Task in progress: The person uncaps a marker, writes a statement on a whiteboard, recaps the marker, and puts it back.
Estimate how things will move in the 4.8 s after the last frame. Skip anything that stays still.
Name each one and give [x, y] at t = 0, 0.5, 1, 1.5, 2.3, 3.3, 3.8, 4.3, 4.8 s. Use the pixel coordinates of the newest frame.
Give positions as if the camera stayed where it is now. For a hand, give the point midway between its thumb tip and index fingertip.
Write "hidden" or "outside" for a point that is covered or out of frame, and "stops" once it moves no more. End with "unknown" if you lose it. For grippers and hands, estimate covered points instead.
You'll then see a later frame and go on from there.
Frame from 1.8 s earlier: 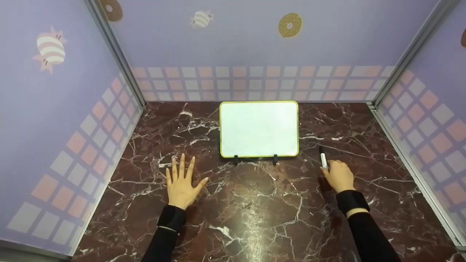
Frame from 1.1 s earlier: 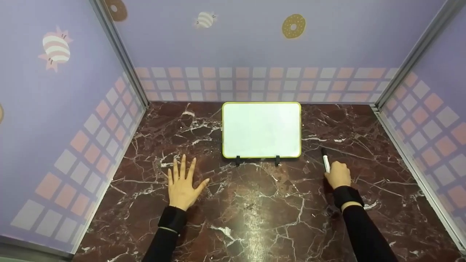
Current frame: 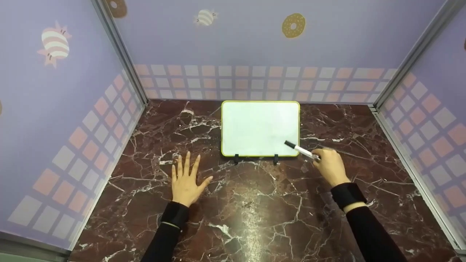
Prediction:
white whiteboard marker: [306, 153] [269, 164] [253, 170] [251, 173] [275, 162] [279, 156] [281, 157] [278, 156] [270, 157]
black marker cap: [290, 145] [253, 167] [238, 174] [237, 177] [223, 171] [191, 159] [191, 161] [190, 162] [190, 164]
left hand: [203, 164] [221, 166] [236, 172] [238, 175] [223, 172] [191, 157] [191, 159] [212, 137] [256, 152]
right hand: [311, 154] [276, 161] [261, 164] [256, 165] [282, 157] [285, 156] [287, 156] [284, 154] [278, 154]

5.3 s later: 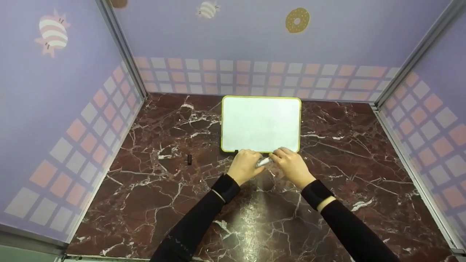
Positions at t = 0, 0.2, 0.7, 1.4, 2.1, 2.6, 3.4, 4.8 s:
white whiteboard marker: [265, 162] [265, 161] [266, 158] [269, 149] [273, 144] [268, 137] [247, 124] [244, 127]
left hand: [260, 160] [259, 161] [259, 159] [260, 154] [247, 135] [217, 121] [220, 124] [221, 124]
right hand: [269, 156] [269, 156] [271, 149] [267, 142] [270, 139] [266, 132] [241, 119] [238, 121]

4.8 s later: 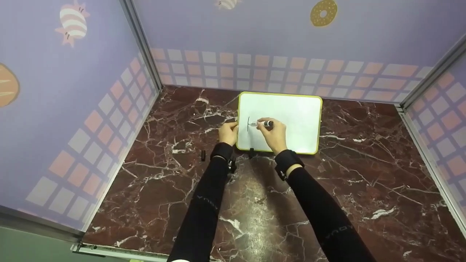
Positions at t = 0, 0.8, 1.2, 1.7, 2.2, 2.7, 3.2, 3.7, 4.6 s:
white whiteboard marker: [261, 125] [265, 121] [265, 122] [268, 126] [270, 125] [270, 128] [273, 122] [274, 121] [276, 126]
right hand: [255, 119] [260, 116] [260, 118] [262, 121] [265, 119] [265, 122] [267, 116] [269, 115] [271, 121]

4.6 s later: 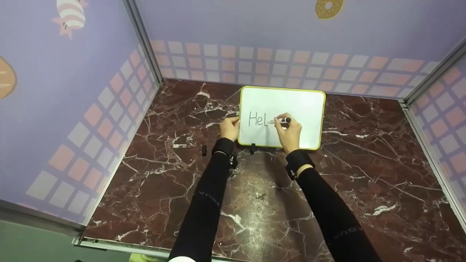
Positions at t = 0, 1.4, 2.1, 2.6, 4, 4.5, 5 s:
white whiteboard marker: [278, 121] [286, 119] [286, 121] [294, 118] [297, 120] [299, 119] [305, 120]
right hand: [273, 116] [279, 114] [280, 116] [287, 113] [291, 115] [294, 114] [298, 114]

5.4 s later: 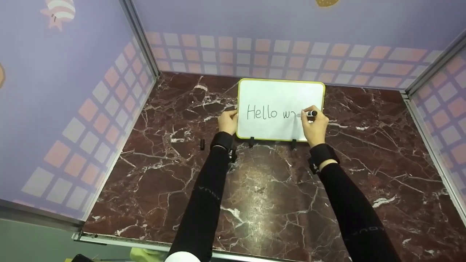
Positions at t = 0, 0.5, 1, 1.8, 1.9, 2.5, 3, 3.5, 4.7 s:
white whiteboard marker: [306, 114] [305, 111] [310, 112] [311, 115] [312, 114] [316, 108] [315, 113] [323, 112] [324, 107]
right hand: [300, 109] [299, 106] [303, 106] [305, 109] [305, 109] [311, 102] [310, 107] [316, 107] [317, 102]

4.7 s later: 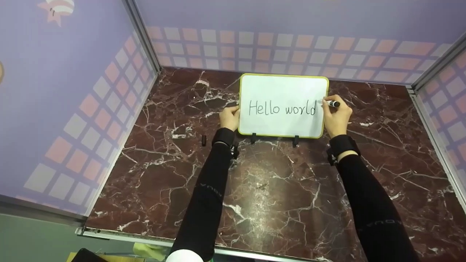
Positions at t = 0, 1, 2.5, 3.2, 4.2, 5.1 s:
white whiteboard marker: [328, 103] [332, 104] [333, 111] [342, 110] [326, 116] [300, 123]
black marker cap: [204, 140] [204, 140] [204, 140] hidden [228, 118] [272, 126]
left hand: [238, 105] [238, 105] [238, 105] [206, 115] [231, 115] [274, 124]
right hand: [321, 97] [327, 99] [329, 104] [338, 103] [326, 108] [299, 116]

